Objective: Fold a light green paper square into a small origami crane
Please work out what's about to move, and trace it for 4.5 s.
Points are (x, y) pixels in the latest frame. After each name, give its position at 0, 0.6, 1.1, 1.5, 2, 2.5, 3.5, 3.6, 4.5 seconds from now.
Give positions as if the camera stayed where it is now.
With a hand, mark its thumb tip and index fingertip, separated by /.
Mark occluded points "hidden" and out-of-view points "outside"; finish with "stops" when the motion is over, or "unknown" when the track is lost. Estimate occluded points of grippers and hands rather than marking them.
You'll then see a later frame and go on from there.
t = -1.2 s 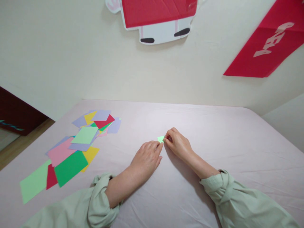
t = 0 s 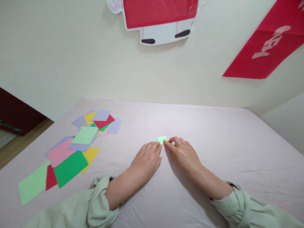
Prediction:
left hand: (159, 158)/(163, 147) (160, 157)/(163, 148) (159, 157)/(163, 149) (156, 149)/(161, 142) (152, 144)/(157, 142) (155, 142)/(158, 143) (157, 140)/(158, 141) stops
right hand: (171, 149)/(164, 142) (167, 151)/(161, 144) (169, 150)/(167, 139) (167, 152)/(163, 142) (166, 151)/(160, 142) (166, 151)/(159, 143) (169, 150)/(159, 145) (169, 150)/(159, 146) (166, 152)/(160, 148)

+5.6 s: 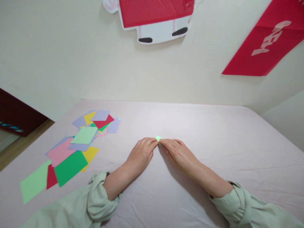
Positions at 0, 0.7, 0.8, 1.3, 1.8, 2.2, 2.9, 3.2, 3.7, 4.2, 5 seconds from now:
left hand: (151, 150)/(160, 143) (151, 151)/(160, 144) (149, 150)/(160, 143) (147, 146)/(157, 143) (146, 145)/(156, 140) (147, 147)/(159, 142) (148, 148)/(160, 142) (150, 150)/(162, 142) (154, 150)/(161, 146) (158, 149)/(158, 143) (158, 145)/(159, 136)
right hand: (168, 148)/(158, 143) (166, 149)/(159, 146) (166, 150)/(159, 147) (163, 148)/(158, 146) (161, 148)/(156, 144) (164, 149)/(158, 148) (168, 148)/(159, 147) (166, 149)/(159, 150) (168, 150)/(160, 153) (169, 142)/(162, 140) (163, 140)/(158, 138)

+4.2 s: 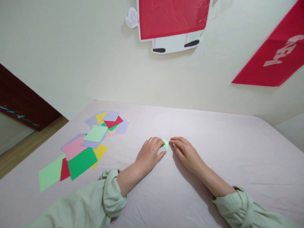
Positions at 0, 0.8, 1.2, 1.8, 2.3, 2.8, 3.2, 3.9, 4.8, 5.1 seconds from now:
light green folded origami paper: (166, 144) (165, 144) (165, 143) (161, 140) (164, 143) (162, 143) (164, 137) (167, 131) (167, 130) (167, 133)
left hand: (165, 152)/(166, 146) (165, 148)/(167, 139) (163, 143)/(162, 143) (166, 141)/(163, 144) (166, 138)/(163, 145) (164, 134)/(161, 147) (166, 136)/(163, 144) (165, 128)/(164, 130) (166, 130)/(164, 130) (167, 132)/(166, 131)
right hand: (176, 147)/(169, 144) (170, 144)/(165, 141) (169, 143)/(166, 141) (166, 143)/(170, 149) (165, 144)/(171, 151) (164, 144)/(170, 152) (167, 142)/(170, 148) (170, 134)/(171, 130) (169, 130)/(169, 128) (168, 131)/(170, 131)

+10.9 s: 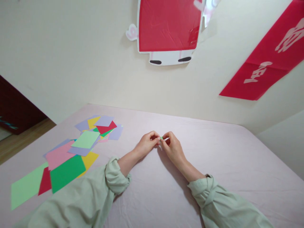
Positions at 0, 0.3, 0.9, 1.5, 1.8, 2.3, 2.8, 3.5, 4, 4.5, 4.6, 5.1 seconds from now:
left hand: (162, 139)/(160, 140) (160, 137)/(158, 138) (158, 137)/(157, 136) (160, 141)/(161, 140) (158, 142)/(161, 139) (158, 140)/(158, 140) (157, 138)/(158, 138) (160, 144)/(163, 139) (158, 141)/(158, 142) (158, 139)/(156, 138) stops

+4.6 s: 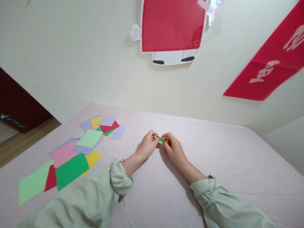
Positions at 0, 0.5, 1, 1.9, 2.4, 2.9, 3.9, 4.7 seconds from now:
light green folded origami paper: (161, 140) (161, 139) (161, 140) (164, 140) (164, 141) (164, 141) (165, 146) (166, 144)
left hand: (159, 139)/(158, 138) (158, 139)/(158, 137) (160, 137)/(160, 136) (161, 133)/(161, 136) (165, 139)/(161, 139) (164, 137)/(161, 139) (166, 142)/(162, 143) (167, 141)/(163, 142)
right hand: (165, 142)/(162, 140) (166, 143)/(161, 140) (165, 143)/(162, 140) (167, 137)/(168, 138) (165, 137)/(168, 139) (165, 138)/(168, 140) (165, 138)/(166, 141) (166, 136)/(166, 138)

